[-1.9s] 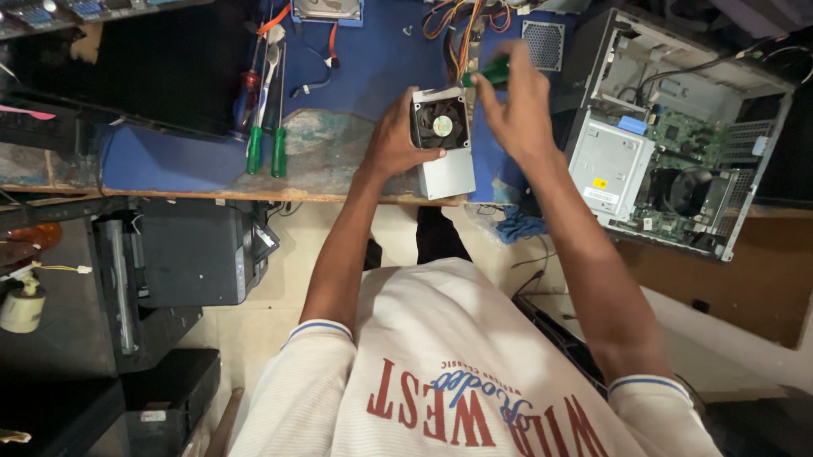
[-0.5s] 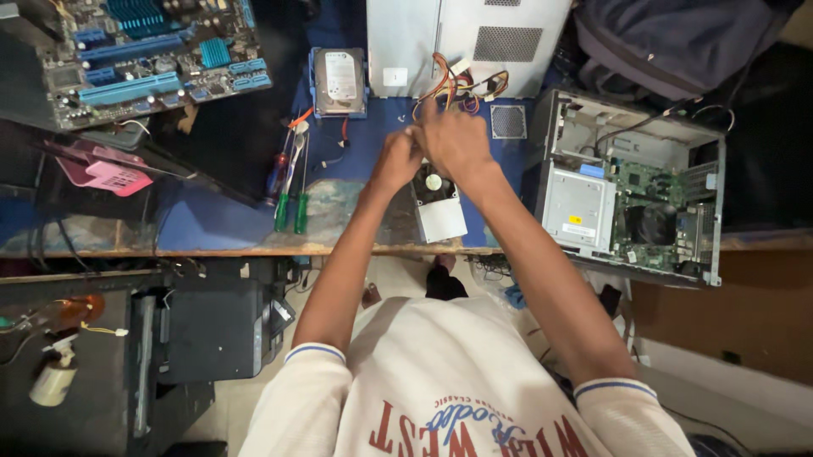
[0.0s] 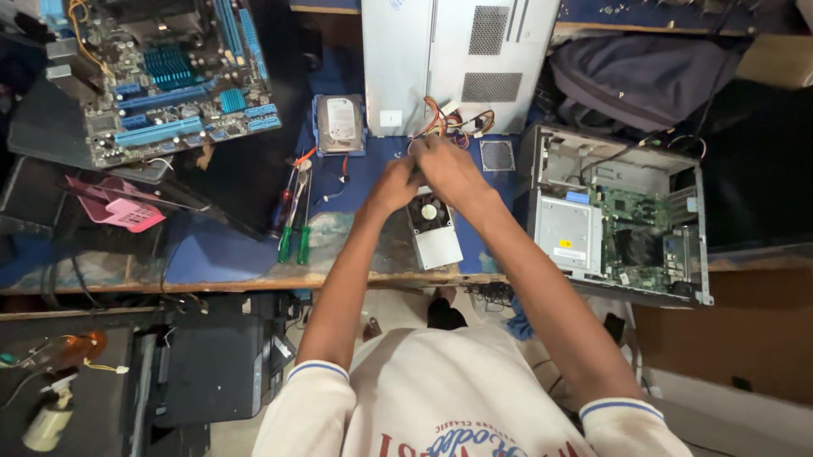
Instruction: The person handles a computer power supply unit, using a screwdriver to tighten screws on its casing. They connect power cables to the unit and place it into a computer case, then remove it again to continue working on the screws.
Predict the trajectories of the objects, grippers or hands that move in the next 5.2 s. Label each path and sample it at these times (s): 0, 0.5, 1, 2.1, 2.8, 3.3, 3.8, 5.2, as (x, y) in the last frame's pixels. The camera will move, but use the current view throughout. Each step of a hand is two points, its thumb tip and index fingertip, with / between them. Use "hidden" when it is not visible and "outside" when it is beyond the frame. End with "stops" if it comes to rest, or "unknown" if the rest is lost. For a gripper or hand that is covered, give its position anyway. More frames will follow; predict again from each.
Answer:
left hand: (426, 170)/(427, 159) (427, 169)/(428, 161) (424, 173)/(427, 164) (424, 171)/(427, 154) (418, 180)/(419, 172) (418, 175)/(420, 168) (417, 183)/(417, 177) (416, 215)/(407, 173)
right hand: (427, 167)/(423, 153) (421, 165)/(422, 151) (409, 159)/(429, 161) (425, 174)/(421, 155) (422, 181)/(411, 169) (420, 171)/(412, 154) (422, 167)/(422, 155) (429, 180)/(408, 161)

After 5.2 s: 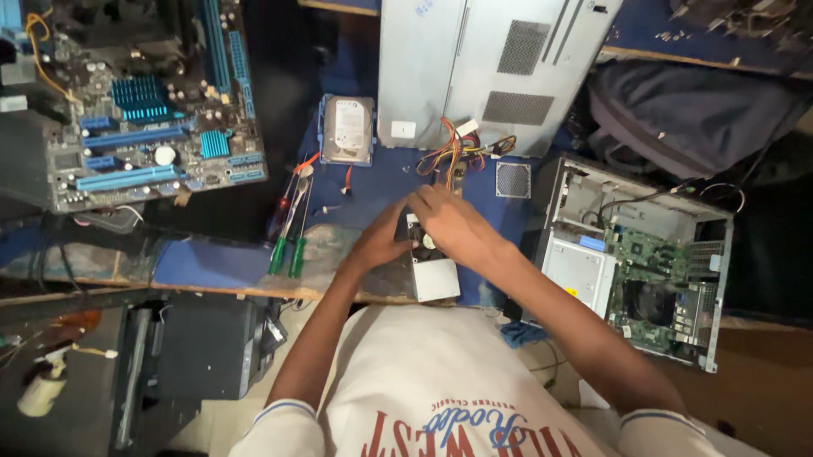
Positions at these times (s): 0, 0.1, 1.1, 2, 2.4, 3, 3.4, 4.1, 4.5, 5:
green-handled screwdriver: hidden hidden (430, 206) (424, 208) (422, 217) (432, 215) (439, 214) (439, 214) (446, 212) (435, 210)
left hand: (417, 242)/(413, 198) (417, 248)/(412, 204) (420, 249)/(413, 210) (420, 252)/(413, 213) (419, 254)/(411, 215) (421, 251)/(414, 212) (428, 250)/(418, 211) (431, 250)/(417, 208) (430, 252)/(417, 210) (433, 253)/(425, 211)
right hand: (433, 224)/(412, 201) (433, 224)/(415, 204) (450, 226)/(431, 196) (443, 226)/(428, 203) (431, 228)/(431, 207) (451, 226)/(439, 213) (453, 216)/(459, 209) (462, 221)/(465, 214) (466, 223)/(465, 213) (456, 215)/(452, 204)

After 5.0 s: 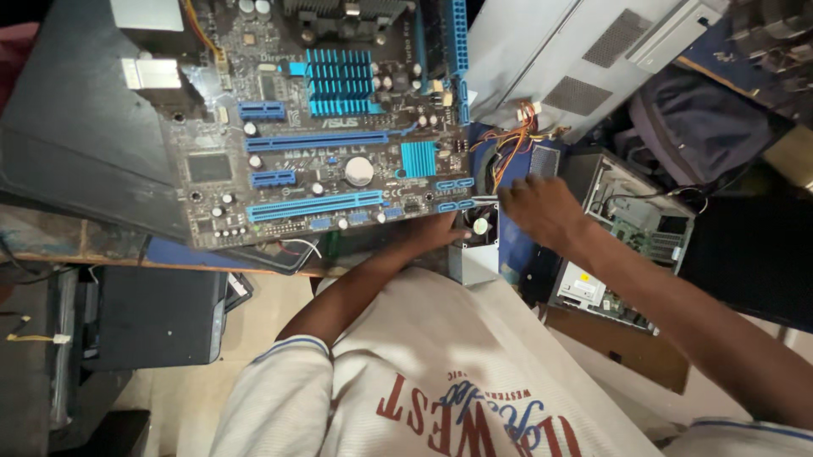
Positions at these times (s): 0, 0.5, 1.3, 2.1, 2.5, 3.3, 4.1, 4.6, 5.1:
green-handled screwdriver: (495, 198) (492, 200) (497, 199) (499, 238) (507, 263) (568, 317) (557, 390) (674, 324) (723, 321)
left hand: (475, 236)/(469, 191) (475, 236)/(470, 190) (474, 236)/(469, 193) (471, 233)/(464, 190) (460, 231)/(450, 191) (537, 181)/(536, 170) unknown
right hand: (520, 207)/(514, 195) (517, 212)/(507, 195) (526, 216)/(523, 205) (510, 248)/(509, 257) (505, 270)/(508, 261) (567, 331)/(573, 320) (554, 398)/(554, 400) (673, 344)/(686, 347) (766, 343)/(776, 348)

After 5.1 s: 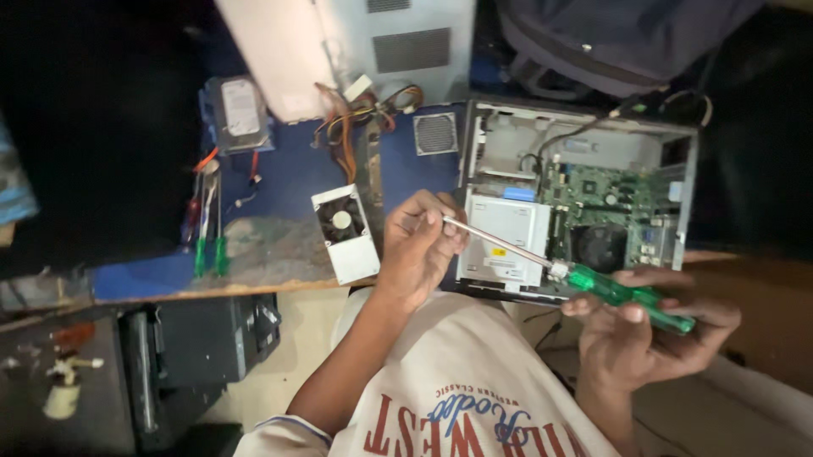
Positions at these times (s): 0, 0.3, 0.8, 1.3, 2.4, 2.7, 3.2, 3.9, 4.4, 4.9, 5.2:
green-handled screwdriver: (568, 273) (540, 279) (462, 277) (434, 311) (391, 309) (403, 296) (415, 313) (421, 320) stops
left hand: (433, 216)/(440, 226) (408, 225)/(416, 235) (346, 255)/(354, 254) (336, 266)/(326, 238) (354, 287)/(337, 232) (345, 239)/(313, 193) (353, 294)/(320, 240) (358, 287)/(346, 245) (358, 288)/(348, 239) (355, 250)/(337, 185) (353, 247)/(349, 187)
right hand: (634, 297)/(672, 303) (608, 297)/(647, 304) (500, 291)/(529, 282) (463, 329)/(486, 320) (405, 319)/(425, 314) (415, 316)/(438, 319) (428, 337)/(448, 341) (435, 344)/(456, 348) (431, 343)/(450, 347) (434, 347)/(454, 352) (433, 348)/(451, 355)

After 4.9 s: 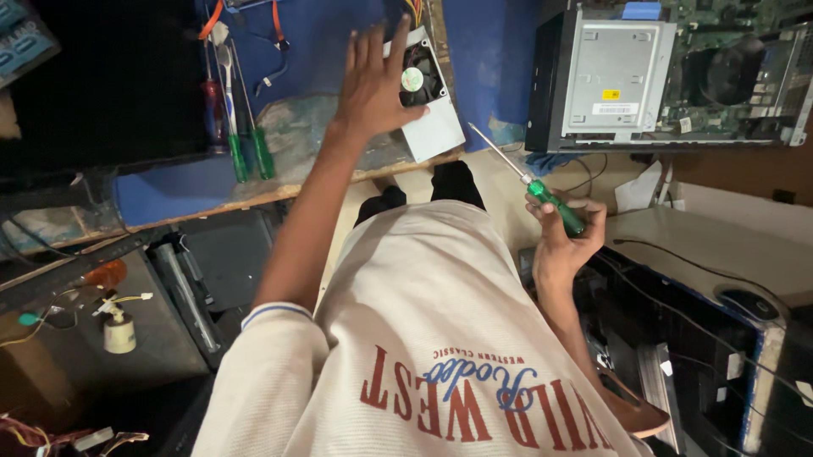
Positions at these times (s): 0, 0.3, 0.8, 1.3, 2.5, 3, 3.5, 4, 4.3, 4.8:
silver power supply unit: (423, 95) (422, 97) (423, 95) (423, 95) (420, 99) (416, 97) (410, 84) stops
green-handled screwdriver: (530, 180) (524, 184) (516, 172) (487, 85) (478, 83) (478, 83) (478, 76) (491, 100) (558, 75) (686, 67)
left hand: (422, 114)/(402, 20) (418, 112)/(412, 25) (420, 111)/(402, 28) (420, 109)/(399, 29) (408, 85)/(361, 62) (400, 77)/(369, 49) (369, 190)/(367, 179) (439, 72)/(434, 48) (495, 6)/(500, 10) unknown
right hand: (549, 203)/(570, 205) (544, 206)/(564, 210) (536, 192)/(555, 195) (487, 101)/(502, 104) (429, 163)/(463, 128) (431, 163)/(461, 126) (478, 97)/(495, 73) (495, 131)/(503, 108) (559, 111)/(568, 83) (659, 107)/(675, 82)

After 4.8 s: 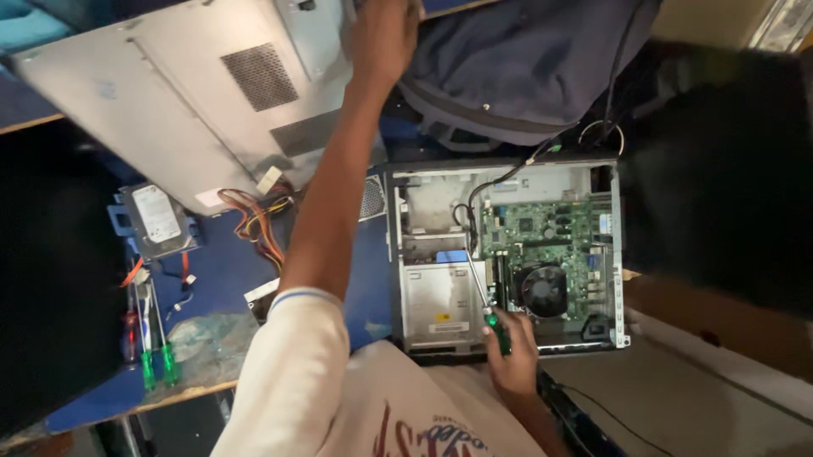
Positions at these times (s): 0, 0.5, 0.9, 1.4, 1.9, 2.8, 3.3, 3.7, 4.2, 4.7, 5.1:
silver power supply unit: (263, 302) (263, 302) (263, 302) (263, 302) (263, 302) (263, 302) (263, 302) (289, 325) stops
green-handled screwdriver: (488, 308) (508, 299) (490, 308) (405, 356) (296, 328) (184, 406) stops
square metal fan grille: (371, 198) (371, 198) (367, 199) (354, 256) (264, 367) (299, 296) (299, 299) (302, 298) (301, 299) (299, 303) (292, 306)
right hand: (488, 329)/(496, 309) (505, 324)/(514, 306) (499, 331)/(506, 314) (432, 348)/(436, 329) (341, 313)/(353, 288) (283, 326)/(301, 281) (284, 330)/(303, 286) (316, 310)/(304, 287) (311, 308)/(301, 283) (296, 340)/(286, 291) (311, 329)/(272, 294)

